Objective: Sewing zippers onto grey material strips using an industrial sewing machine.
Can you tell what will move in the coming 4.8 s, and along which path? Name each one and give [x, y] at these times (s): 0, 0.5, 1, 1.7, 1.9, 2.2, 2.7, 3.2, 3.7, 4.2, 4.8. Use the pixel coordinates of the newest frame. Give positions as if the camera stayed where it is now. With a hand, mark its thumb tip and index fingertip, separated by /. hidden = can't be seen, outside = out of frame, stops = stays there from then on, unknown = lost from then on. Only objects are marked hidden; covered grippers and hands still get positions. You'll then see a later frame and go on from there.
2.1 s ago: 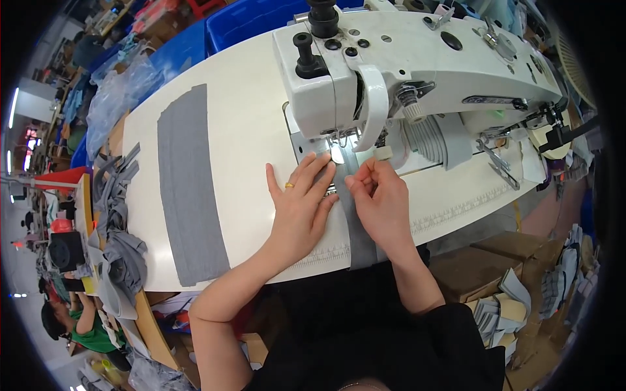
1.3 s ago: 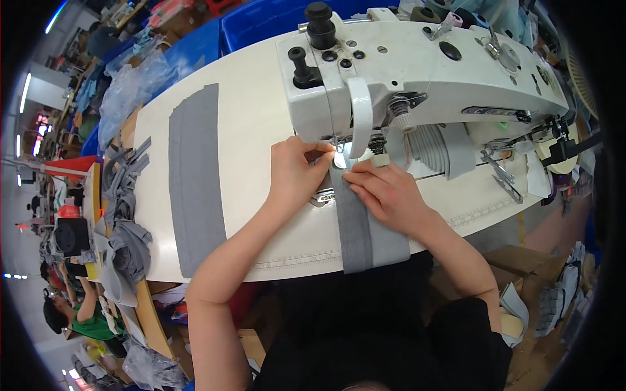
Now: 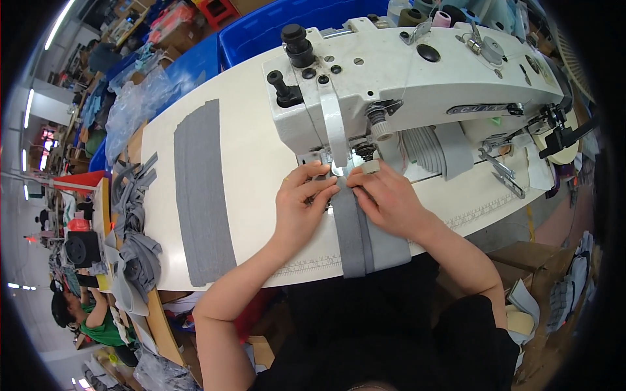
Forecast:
narrow dark grey fabric strip: [348, 235] [352, 236] [357, 238] [313, 252] [313, 260] [338, 250] [340, 253] [344, 263] [342, 269] [339, 261] [338, 235]
grey zipper: [366, 239] [368, 243] [372, 251] [360, 230] [373, 240] [371, 239] [363, 244] [365, 253] [365, 257] [361, 264] [359, 246]
light grey fabric panel: [388, 244] [390, 246] [391, 246] [389, 226] [389, 226] [389, 226] [382, 237] [385, 254] [385, 262] [382, 264] [379, 247]
left hand: [333, 190]/[333, 180] [333, 188]/[334, 179] [338, 191]/[340, 181] [295, 236]/[315, 234] [299, 262]/[317, 244] [363, 290]/[361, 278] [360, 285]/[357, 293] [373, 304]/[369, 295] [375, 318]/[373, 305] [357, 269]/[357, 281] [321, 201]/[325, 183]
right hand: [361, 194]/[352, 181] [367, 193]/[361, 190] [371, 190]/[365, 187] [365, 278]/[373, 274] [383, 288]/[385, 289] [384, 283]/[387, 286] [370, 294]/[372, 291] [372, 317]/[377, 318] [379, 336]/[373, 334] [380, 349]/[372, 347] [374, 342]/[367, 340]

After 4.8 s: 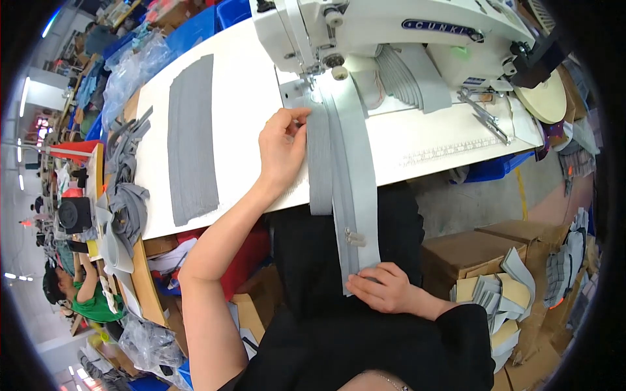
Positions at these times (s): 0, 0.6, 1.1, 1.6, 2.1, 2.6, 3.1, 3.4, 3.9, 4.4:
narrow dark grey fabric strip: [320, 166] [324, 152] [323, 146] [319, 144] [323, 141] [322, 133] [323, 134] [323, 132] [318, 136] [322, 129]
grey zipper: [342, 181] [344, 178] [341, 161] [336, 142] [336, 135] [334, 126] [335, 122] [334, 120] [334, 127] [338, 127]
light grey fabric panel: [362, 176] [361, 165] [359, 152] [354, 139] [354, 132] [353, 126] [353, 122] [352, 120] [354, 123] [365, 160]
left hand: [304, 132]/[307, 113] [312, 126]/[319, 114] [309, 126]/[316, 111] [311, 129]/[321, 114] [311, 126]/[319, 113] [310, 123]/[319, 108] [309, 130]/[316, 116] [311, 131]/[322, 113] [309, 132]/[324, 118] [321, 142]/[334, 130]
right hand: [361, 289]/[353, 284] [361, 283]/[350, 277] [352, 260]/[345, 253] [341, 230]/[332, 219] [345, 219]/[338, 207] [340, 203]/[335, 190] [342, 190]/[339, 179] [339, 179]/[337, 168] [341, 174]/[337, 162] [348, 135]/[351, 120]

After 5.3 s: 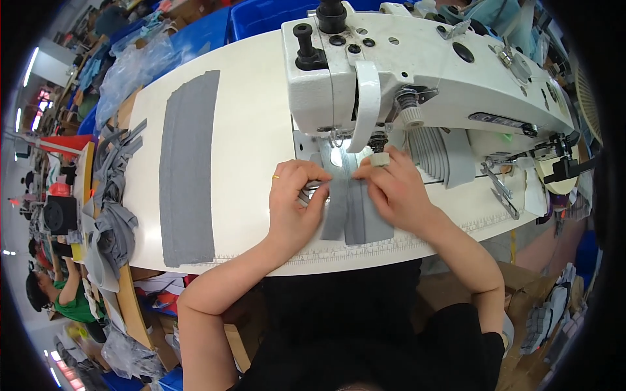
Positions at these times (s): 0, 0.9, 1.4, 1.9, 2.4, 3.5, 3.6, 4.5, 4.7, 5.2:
narrow dark grey fabric strip: [336, 191] [337, 186] [338, 173] hidden hidden hidden hidden hidden hidden hidden
grey zipper: [356, 191] [351, 185] [349, 175] hidden hidden hidden hidden hidden hidden hidden
light grey fabric panel: [377, 225] [368, 211] [360, 184] hidden hidden hidden hidden hidden hidden hidden
narrow dark grey fabric strip: hidden hidden hidden hidden hidden hidden hidden [221, 154] [220, 159] [280, 168]
left hand: [318, 190]/[322, 173] [319, 187]/[337, 169] [327, 186]/[335, 173] [330, 185]/[330, 174] [310, 166]/[311, 147] [220, 107]/[206, 107] [200, 130]/[186, 130] [220, 139]/[211, 137] [219, 139]/[209, 140] [272, 151]/[255, 141]
right hand: [373, 182]/[363, 173] [372, 188]/[357, 176] [371, 181]/[357, 169] [370, 178]/[366, 171] [369, 173]/[363, 156] [387, 164]/[380, 146] [387, 163]/[381, 146] [383, 163]/[377, 150] [369, 184]/[364, 171] [273, 218]/[289, 193]

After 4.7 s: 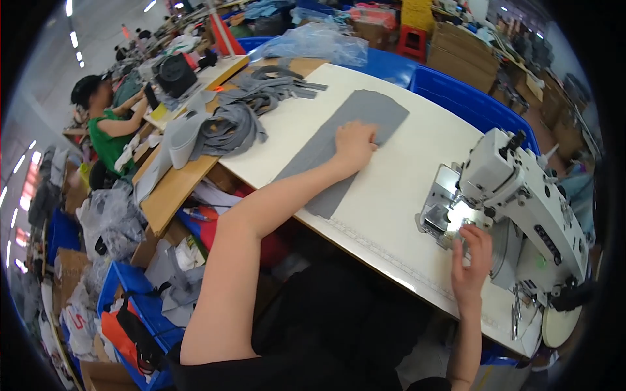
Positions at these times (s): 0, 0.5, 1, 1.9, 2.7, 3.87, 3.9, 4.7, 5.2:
narrow dark grey fabric strip: [364, 159] [412, 196] [411, 213] [389, 184] stops
light grey fabric panel: hidden hidden hidden hidden hidden hidden hidden [499, 283] [455, 278]
stack of light grey fabric panels: [504, 254] [504, 254] [504, 254] [510, 258] [497, 262] [498, 262] [491, 257] [509, 275] [509, 275]
left hand: [375, 147]/[369, 141] [413, 183]/[402, 168] [415, 195]/[422, 193] [431, 238]/[439, 236] [475, 276]/[473, 271] [494, 218]/[492, 213] [492, 225]/[491, 219] [494, 260]/[497, 250] [480, 246]/[478, 241]
right hand: [459, 243]/[462, 232] [391, 221]/[409, 214] [469, 245]/[477, 239] [496, 239]/[500, 229] [458, 319]/[475, 294] [513, 266]/[517, 262] [510, 268]/[515, 264] [502, 281]/[505, 284] [410, 354]/[419, 351]

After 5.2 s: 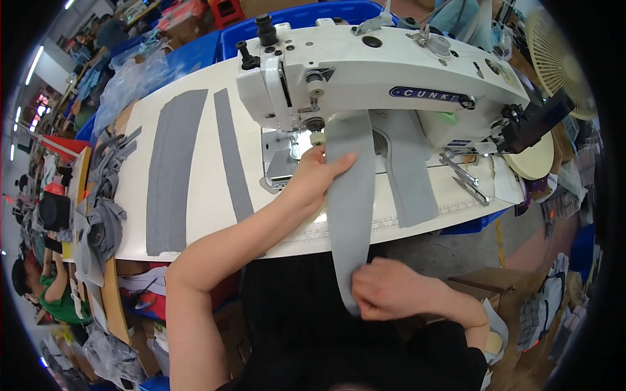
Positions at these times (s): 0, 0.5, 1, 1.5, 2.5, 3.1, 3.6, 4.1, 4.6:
narrow dark grey fabric strip: [232, 166] [232, 166] [232, 166] [244, 184] [223, 180] stops
light grey fabric panel: [350, 205] [329, 207] [321, 224] [320, 237] [332, 241] [316, 245] [262, 238] [309, 278] [332, 286]
grey zipper: hidden hidden hidden hidden hidden [137, 179] [214, 184] [245, 215] [262, 218]
stack of light grey fabric panels: [409, 168] [401, 171] [401, 153] stops
left hand: [355, 154]/[354, 147] [328, 197]/[328, 170] [321, 212]/[326, 191] [250, 171]/[242, 160] [127, 183]/[116, 183] [144, 166]/[146, 158] [234, 177]/[247, 172] [196, 160]/[219, 157] [250, 203]/[271, 200]
right hand: [365, 303]/[371, 296] [372, 143]/[365, 121] [358, 166]/[364, 158] [329, 200]/[340, 206] [336, 205]/[347, 202] [328, 218]/[334, 214] [267, 216]/[266, 209] [338, 275]/[330, 270] [348, 277]/[355, 270]

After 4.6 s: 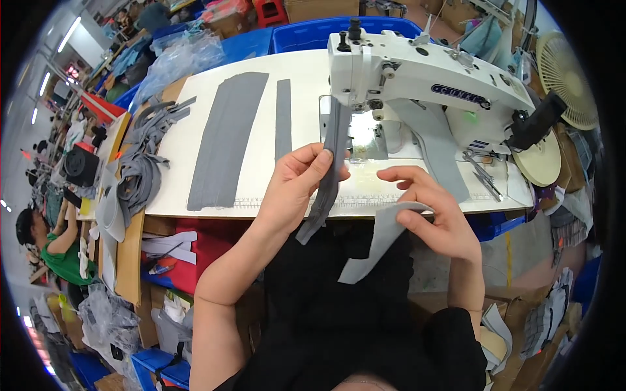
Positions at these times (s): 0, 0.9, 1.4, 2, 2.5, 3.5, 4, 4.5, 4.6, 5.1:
narrow dark grey fabric strip: [283, 145] [283, 145] [283, 145] [283, 145] [283, 145] [283, 145] [283, 145] [283, 143] [281, 148] [312, 195]
light grey fabric panel: [384, 230] [407, 212] [392, 208] [391, 194] [385, 190] [379, 193] [385, 186] [358, 155] stops
grey zipper: [333, 166] [373, 216] [366, 208] [368, 196] [366, 188] [359, 178] [368, 185] [347, 161] stops
left hand: [327, 151]/[342, 153] [376, 214]/[373, 178] [372, 188]/[369, 180] [370, 172]/[373, 168] [362, 180]/[359, 165] [349, 177]/[354, 170] [315, 142]/[308, 121] [292, 147]/[283, 159] [305, 161]/[302, 185] [302, 135]/[318, 144]
right hand: [399, 220]/[404, 218] [395, 182]/[392, 184] [383, 179]/[384, 172] [384, 164]/[387, 159] [376, 154]/[382, 157] [360, 141]/[369, 139] [368, 142]/[380, 127] [318, 201]/[307, 184] [317, 197]/[305, 183] [347, 289]/[342, 277]

